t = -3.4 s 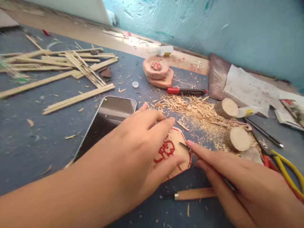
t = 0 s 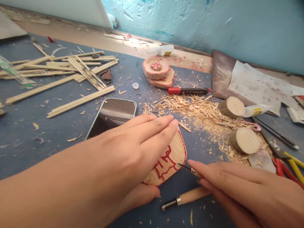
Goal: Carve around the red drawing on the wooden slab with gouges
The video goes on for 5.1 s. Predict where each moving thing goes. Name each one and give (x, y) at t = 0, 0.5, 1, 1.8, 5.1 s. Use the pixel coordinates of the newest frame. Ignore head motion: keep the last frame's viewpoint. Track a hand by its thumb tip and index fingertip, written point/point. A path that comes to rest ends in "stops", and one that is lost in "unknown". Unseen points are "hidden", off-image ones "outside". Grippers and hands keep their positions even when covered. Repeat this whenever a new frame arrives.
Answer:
carving tool with thin dark blade: hidden (209, 179) (208, 177) (207, 176) (200, 171)
smartphone: (107, 130) (107, 130) (107, 130) (107, 130) (115, 134)
left hand: (145, 169)/(175, 124) (142, 170)/(174, 125) (147, 181)/(174, 123) (151, 185)/(170, 122) (128, 134)/(117, 97)

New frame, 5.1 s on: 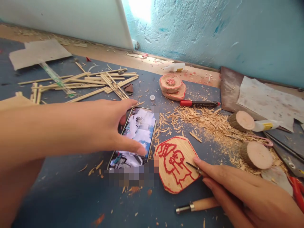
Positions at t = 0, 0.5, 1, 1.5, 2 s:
left hand: (145, 140)/(135, 106) (138, 152)/(136, 104) (139, 102)/(128, 108) (146, 112)/(118, 120) (131, 160)/(118, 145)

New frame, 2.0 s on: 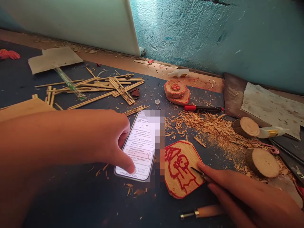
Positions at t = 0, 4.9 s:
wooden slab with red drawing: (182, 168) (190, 166)
carving tool with thin dark blade: (217, 184) (229, 187)
left hand: (136, 162)/(124, 147) (184, 171)/(192, 145)
right hand: (218, 182)/(195, 168) (242, 189)/(216, 189)

